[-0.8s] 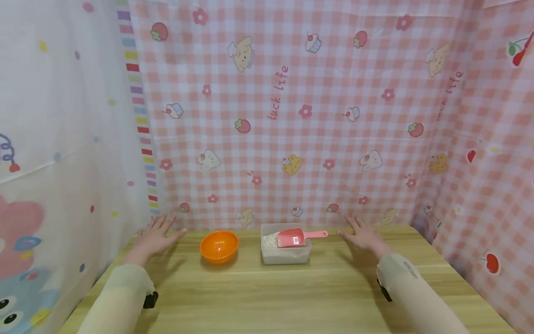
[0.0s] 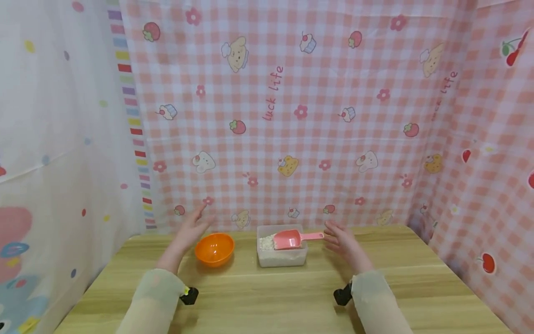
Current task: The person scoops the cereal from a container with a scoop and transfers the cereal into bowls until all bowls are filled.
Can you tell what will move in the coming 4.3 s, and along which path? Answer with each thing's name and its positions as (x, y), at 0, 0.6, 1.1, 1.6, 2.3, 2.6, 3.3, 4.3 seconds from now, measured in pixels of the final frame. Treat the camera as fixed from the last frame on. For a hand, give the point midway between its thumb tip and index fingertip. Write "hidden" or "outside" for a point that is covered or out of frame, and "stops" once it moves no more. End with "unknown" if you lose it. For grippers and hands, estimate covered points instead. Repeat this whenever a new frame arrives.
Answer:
pink plastic scoop: (293, 238) (293, 238) (293, 238) (293, 240) (299, 231) (301, 231) (297, 235) (286, 239)
left hand: (212, 207) (250, 216) (262, 226) (262, 235) stops
right hand: (325, 221) (318, 226) (312, 229) (312, 230) (317, 219) (318, 217) (312, 220) (301, 229)

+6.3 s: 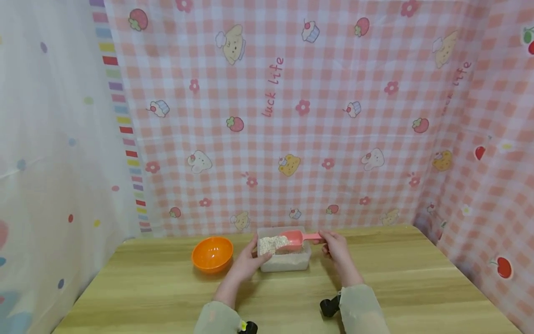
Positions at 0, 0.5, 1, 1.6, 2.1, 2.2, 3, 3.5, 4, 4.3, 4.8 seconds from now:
pink plastic scoop: (296, 238) (298, 240) (300, 241) (301, 237) (299, 227) (298, 225) (273, 222) (259, 223) (246, 228) (244, 230) (239, 233)
left hand: (262, 239) (262, 239) (262, 239) (262, 239) (261, 231) (259, 228) (225, 227) (215, 239) (213, 245) stops
right hand: (316, 229) (316, 231) (317, 232) (319, 227) (318, 218) (317, 217) (292, 211) (278, 212) (266, 215) (265, 215) (259, 218)

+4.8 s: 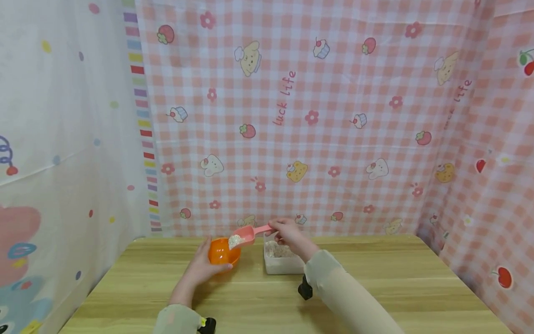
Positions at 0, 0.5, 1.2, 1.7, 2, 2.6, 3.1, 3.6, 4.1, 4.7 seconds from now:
pink plastic scoop: (247, 235) (243, 239) (240, 240) (242, 240) (249, 236) (273, 230) (290, 227) (303, 229) (306, 236) (304, 244)
right hand: (267, 221) (261, 223) (249, 228) (255, 225) (264, 221) (290, 215) (305, 212) (318, 215) (320, 219) (316, 227)

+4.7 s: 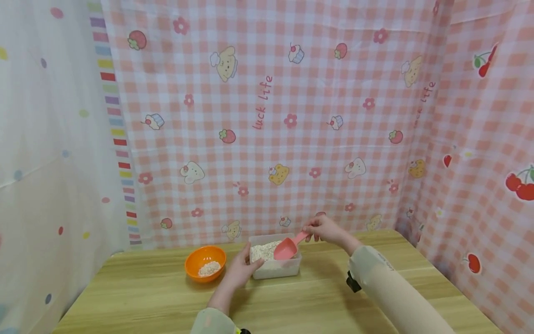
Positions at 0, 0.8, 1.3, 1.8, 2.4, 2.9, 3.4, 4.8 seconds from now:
pink plastic scoop: (290, 246) (278, 251) (273, 251) (276, 251) (278, 247) stops
left hand: (256, 246) (255, 246) (255, 246) (255, 246) (256, 246) (255, 246) (255, 247) (216, 231)
right hand: (300, 228) (291, 237) (285, 239) (290, 238) (295, 236) stops

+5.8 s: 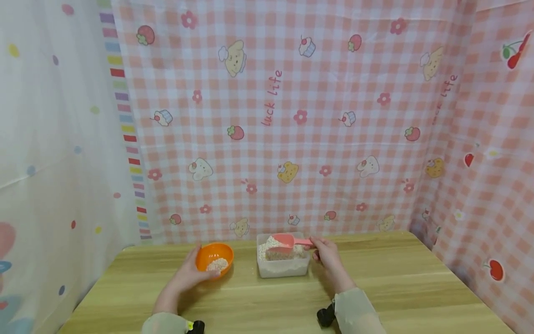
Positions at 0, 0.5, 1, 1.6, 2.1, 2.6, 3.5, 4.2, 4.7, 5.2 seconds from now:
pink plastic scoop: (287, 242) (286, 234) (269, 229) (246, 231) (233, 238) (223, 247) (232, 246) (267, 232) (297, 228) (305, 230)
left hand: (211, 253) (211, 255) (211, 255) (210, 256) (210, 256) (209, 256) (210, 255) (227, 236) (264, 237) (267, 244)
right hand: (305, 235) (305, 226) (288, 221) (265, 218) (254, 222) (240, 229) (241, 227) (283, 214) (314, 212) (316, 213)

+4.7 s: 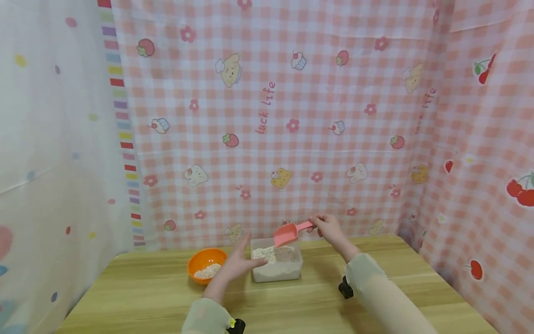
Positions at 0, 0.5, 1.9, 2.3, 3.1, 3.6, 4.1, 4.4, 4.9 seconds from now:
pink plastic scoop: (290, 232) (298, 234) (271, 245) (275, 246) (282, 234) (281, 231) (279, 227) (274, 227) (258, 229)
left hand: (257, 241) (260, 247) (260, 247) (260, 247) (260, 247) (259, 248) (256, 241) (246, 233) (229, 230)
right hand: (306, 216) (308, 217) (284, 230) (290, 232) (300, 222) (299, 219) (297, 216) (291, 217) (275, 219)

